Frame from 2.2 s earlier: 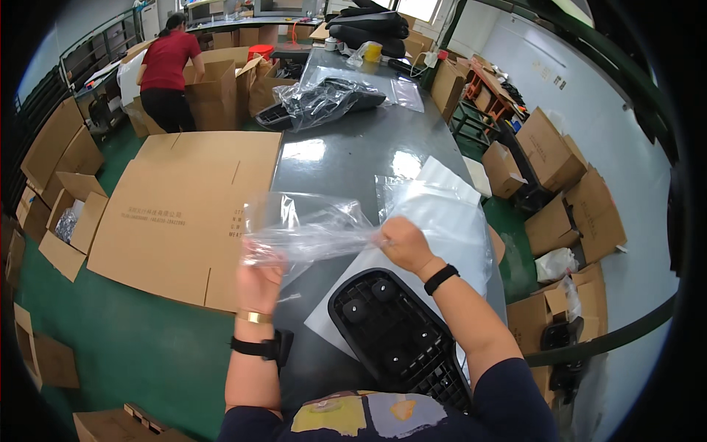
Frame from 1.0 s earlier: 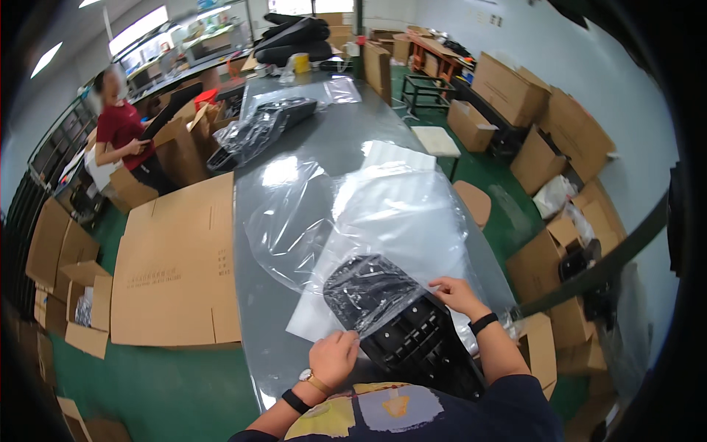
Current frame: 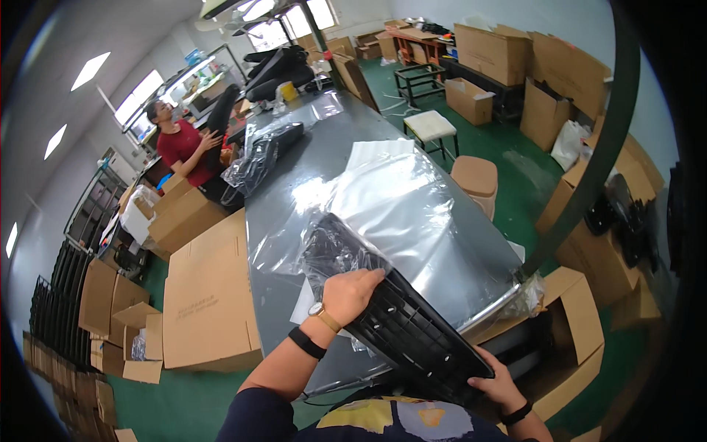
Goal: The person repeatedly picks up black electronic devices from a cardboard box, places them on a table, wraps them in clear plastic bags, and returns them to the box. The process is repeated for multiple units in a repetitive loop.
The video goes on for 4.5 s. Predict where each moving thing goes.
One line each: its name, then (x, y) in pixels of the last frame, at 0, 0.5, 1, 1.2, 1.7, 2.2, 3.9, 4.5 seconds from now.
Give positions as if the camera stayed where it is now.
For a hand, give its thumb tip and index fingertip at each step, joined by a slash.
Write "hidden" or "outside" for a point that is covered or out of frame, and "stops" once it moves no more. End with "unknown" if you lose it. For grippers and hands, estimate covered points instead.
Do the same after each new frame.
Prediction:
black bike seat: (395, 315) (342, 313) (256, 320) (241, 319) (208, 293) stops
clear plastic bag: (326, 252) (293, 272) (242, 314) (236, 316) (207, 289) stops
black bike seat: hidden hidden hidden hidden hidden (489, 400) (536, 380) (495, 385)
left hand: (375, 280)/(378, 274) (337, 302)/(341, 294) (249, 358)/(249, 348) (221, 382)/(219, 376) (241, 403)/(244, 400) (334, 434)/(347, 425) (394, 359)/(399, 327) (394, 398)/(406, 385)
right hand: (470, 382)/(475, 350) (417, 377)/(416, 347) (282, 363)/(283, 350) (245, 348)/(248, 337) (218, 372)/(219, 368) (394, 415)/(398, 407) (514, 406)/(508, 405) outside

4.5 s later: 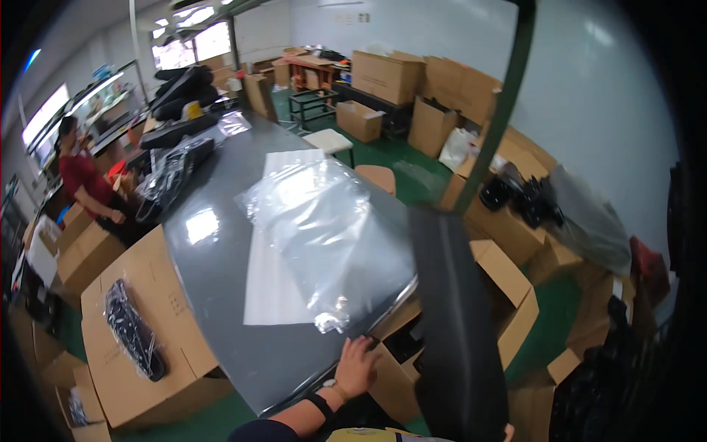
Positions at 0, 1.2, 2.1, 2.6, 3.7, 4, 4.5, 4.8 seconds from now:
black bike seat: (458, 326) (227, 274) (226, 267) (153, 301) (461, 316) (463, 316) (426, 300) (381, 291)
clear plastic bag: hidden hidden hidden hidden (323, 230) (326, 234) (318, 223) (219, 260)
left hand: (374, 371)/(381, 353) (302, 392)/(268, 364) (251, 331)/(234, 297) (161, 360)/(161, 345) (361, 296)/(357, 294) (358, 289)/(353, 294) (312, 245)/(314, 251) (166, 294)/(175, 299)
right hand: (495, 416)/(485, 409) (407, 370)/(403, 367) (402, 400)/(401, 395) (397, 378)/(394, 372) (502, 316)/(480, 317) (503, 314)/(482, 319) (467, 288)/(454, 296) (416, 263)/(408, 275)

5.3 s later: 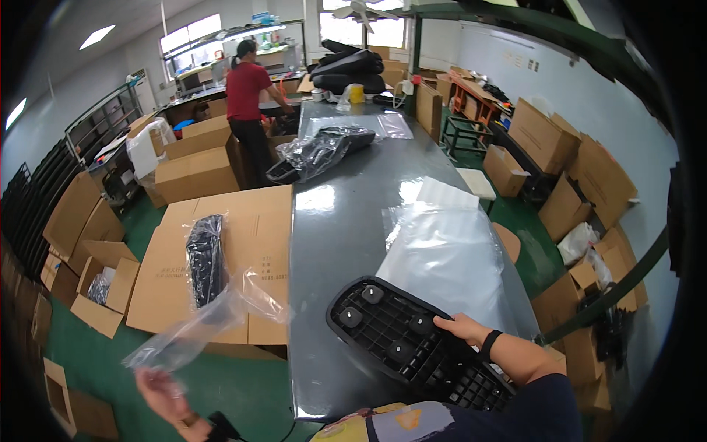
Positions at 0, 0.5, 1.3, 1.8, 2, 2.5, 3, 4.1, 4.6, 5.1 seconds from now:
black bike seat: (414, 348) (409, 339) (409, 339) (409, 339) (409, 339) (409, 339) (409, 339) (429, 370) (405, 348) (340, 324)
clear plastic bag: (210, 323) (327, 365) (330, 345) (307, 283) (297, 266) (327, 272) (344, 296) (325, 280) (319, 261) (314, 288)
left hand: (140, 370)/(143, 369) (386, 359)/(388, 360) (341, 362)/(342, 367) (262, 300)/(266, 306) (275, 279)/(282, 276) (347, 321)/(336, 334) (355, 341)/(347, 343) (382, 304)/(382, 299) (378, 314)/(378, 310) (367, 352)/(370, 343)
right hand: (434, 320)/(433, 329) (405, 366)/(404, 349) (362, 304)/(359, 296) (345, 260)/(356, 265) (360, 252)/(376, 251) (384, 290)/(388, 290) (414, 284)/(413, 282) (485, 423)/(486, 398) (469, 414)/(460, 403) (403, 410)/(405, 386)

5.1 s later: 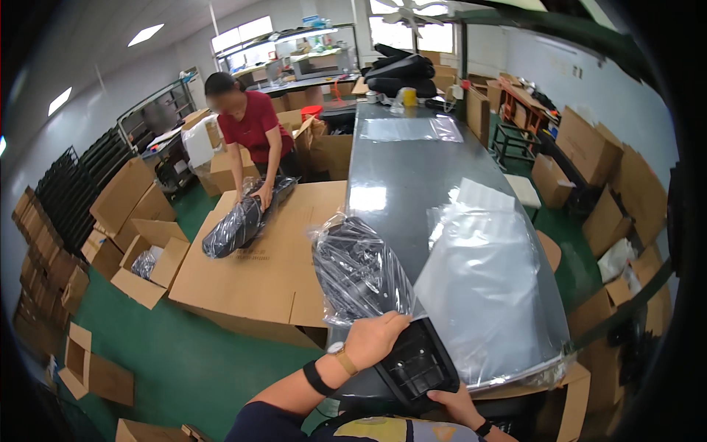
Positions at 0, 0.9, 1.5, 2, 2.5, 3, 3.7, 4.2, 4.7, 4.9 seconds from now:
black bike seat: (381, 307) (288, 264) stops
clear plastic bag: (360, 274) (288, 260) stops
black bike seat: hidden hidden (506, 405) (506, 405) (505, 407) (534, 407) outside outside (508, 322) (433, 302)
left hand: (404, 328)/(408, 320) (307, 343)/(311, 334) (440, 402)/(452, 387) (436, 389)/(441, 370) (398, 372)/(409, 360) (429, 385)/(434, 370) (452, 419)/(470, 400) outside (441, 385)/(454, 354) (402, 327)/(406, 315)
right hand: (429, 395)/(434, 373) (307, 338)/(300, 340) (457, 427)/(451, 423) (475, 430)/(470, 430) (473, 414)/(457, 422) (526, 405)/(522, 407) outside unknown

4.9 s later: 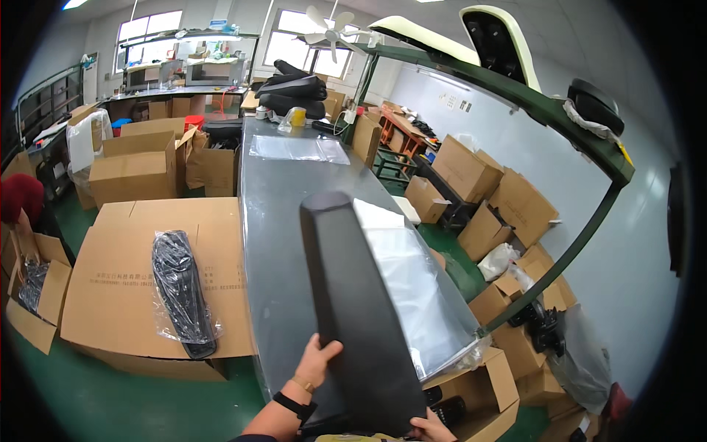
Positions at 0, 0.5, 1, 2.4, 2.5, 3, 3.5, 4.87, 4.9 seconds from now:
black bike seat: (359, 315) (302, 283) stops
left hand: (341, 344)/(337, 332) (258, 336)/(268, 331) (312, 396)/(309, 387) (329, 401)/(307, 381) (331, 400)/(309, 380) unknown
right hand: (416, 421)/(414, 403) (350, 351)/(341, 341) (371, 430)/(365, 425) outside (412, 441)/(412, 439) outside outside outside outside

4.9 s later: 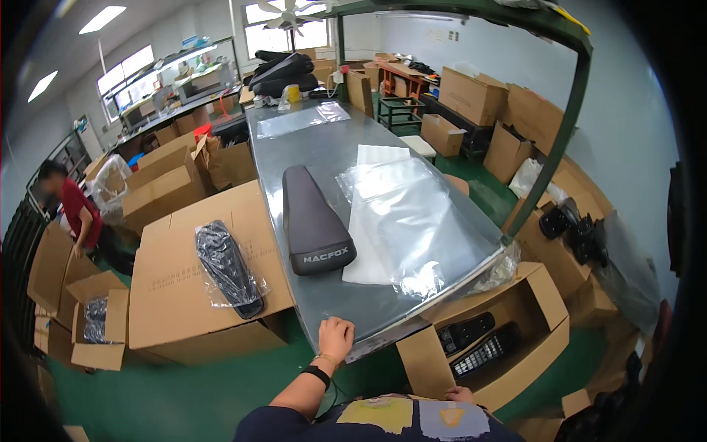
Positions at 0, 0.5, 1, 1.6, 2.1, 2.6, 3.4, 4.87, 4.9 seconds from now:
black bike seat: (314, 222) (314, 222) (306, 212) (353, 314) (458, 343) (504, 311) (437, 269) (414, 245) (414, 245)
clear plastic bag: hidden hidden hidden hidden (423, 206) (418, 210) (267, 251) (320, 248) (318, 248)
left hand: (350, 329)/(350, 326) (343, 321)/(333, 305) (302, 260)/(290, 233) (264, 354)/(274, 326) (413, 280)/(426, 297) (435, 272)/(431, 276) (218, 285)/(228, 285) (324, 255)/(325, 252) (323, 256)/(323, 253)
right hand: (446, 396)/(446, 392) (444, 410)/(443, 407) (445, 411)/(444, 408) (443, 291)/(449, 251) (494, 341)/(487, 341) (530, 319)/(518, 321) (467, 255)/(465, 263) (339, 246)/(347, 242) (338, 246)/(345, 242)

